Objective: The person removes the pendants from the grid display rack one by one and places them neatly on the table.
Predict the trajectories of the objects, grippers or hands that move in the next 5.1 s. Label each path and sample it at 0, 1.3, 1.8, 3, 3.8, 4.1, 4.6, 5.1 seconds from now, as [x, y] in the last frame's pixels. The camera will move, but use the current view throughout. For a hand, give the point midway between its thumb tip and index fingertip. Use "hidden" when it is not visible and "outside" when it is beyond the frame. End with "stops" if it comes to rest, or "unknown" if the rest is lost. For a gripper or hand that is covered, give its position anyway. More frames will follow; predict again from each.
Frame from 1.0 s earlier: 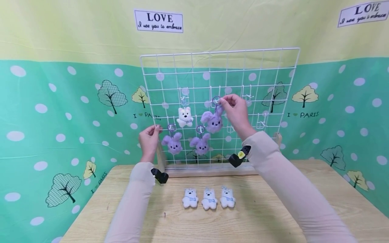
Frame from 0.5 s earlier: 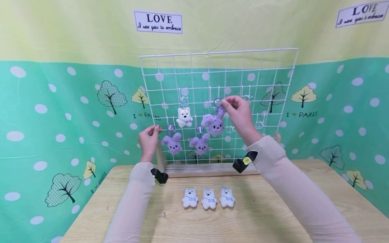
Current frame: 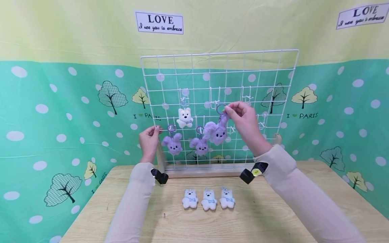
purple plush bunny keychain: [216, 133] [246, 175] [249, 193] [248, 201] [246, 200] [246, 200] [247, 199] [246, 197]
right hand: [224, 108] [255, 155] [258, 175] [251, 183] [243, 179] [243, 180] [243, 183] [234, 164]

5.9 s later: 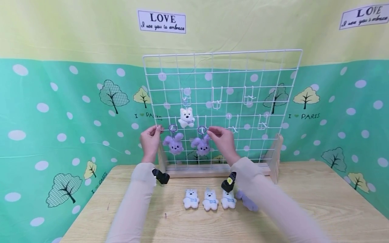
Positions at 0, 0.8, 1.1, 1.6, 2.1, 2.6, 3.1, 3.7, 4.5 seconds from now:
purple plush bunny keychain: [202, 145] [200, 145] [200, 145] [204, 145] [204, 145] [204, 157] [202, 182] [195, 211] [186, 232]
right hand: [206, 130] [202, 130] [202, 130] [204, 129] [206, 129] [205, 138] [201, 163] [192, 196] [184, 215]

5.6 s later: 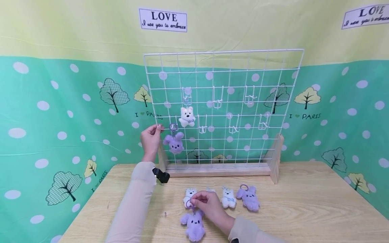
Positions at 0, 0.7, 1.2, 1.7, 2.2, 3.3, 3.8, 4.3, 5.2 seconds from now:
white plush bear keychain: [187, 117] [187, 117] [187, 117] [187, 117] [187, 117] [184, 118] [186, 121] [197, 135] [214, 179]
right hand: [188, 202] [193, 181] [194, 136] [189, 118] [186, 102] [181, 99] [183, 102] [195, 116] [213, 166]

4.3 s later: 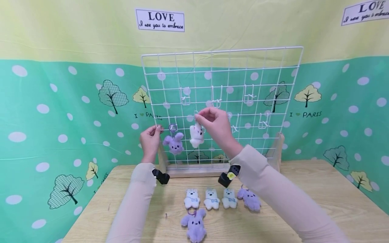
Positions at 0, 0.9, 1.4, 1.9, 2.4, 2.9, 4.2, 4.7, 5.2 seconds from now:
white plush bear keychain: [196, 136] [214, 179] [215, 212] [213, 231] [214, 227] [215, 224] stops
right hand: [194, 116] [213, 167] [214, 197] [211, 216] [212, 207] [211, 207] [183, 144] [175, 130] [172, 129]

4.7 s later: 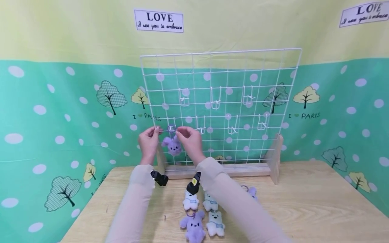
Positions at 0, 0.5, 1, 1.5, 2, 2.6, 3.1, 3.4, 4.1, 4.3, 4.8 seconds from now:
purple plush bunny keychain: [173, 145] [171, 145] [172, 145] [172, 145] [172, 146] [176, 153] [200, 169] [217, 186] [237, 223] [239, 232] [239, 227]
right hand: [173, 131] [171, 130] [172, 128] [172, 128] [171, 128] [176, 133] [200, 149] [217, 166] [237, 203] [239, 211] [235, 203]

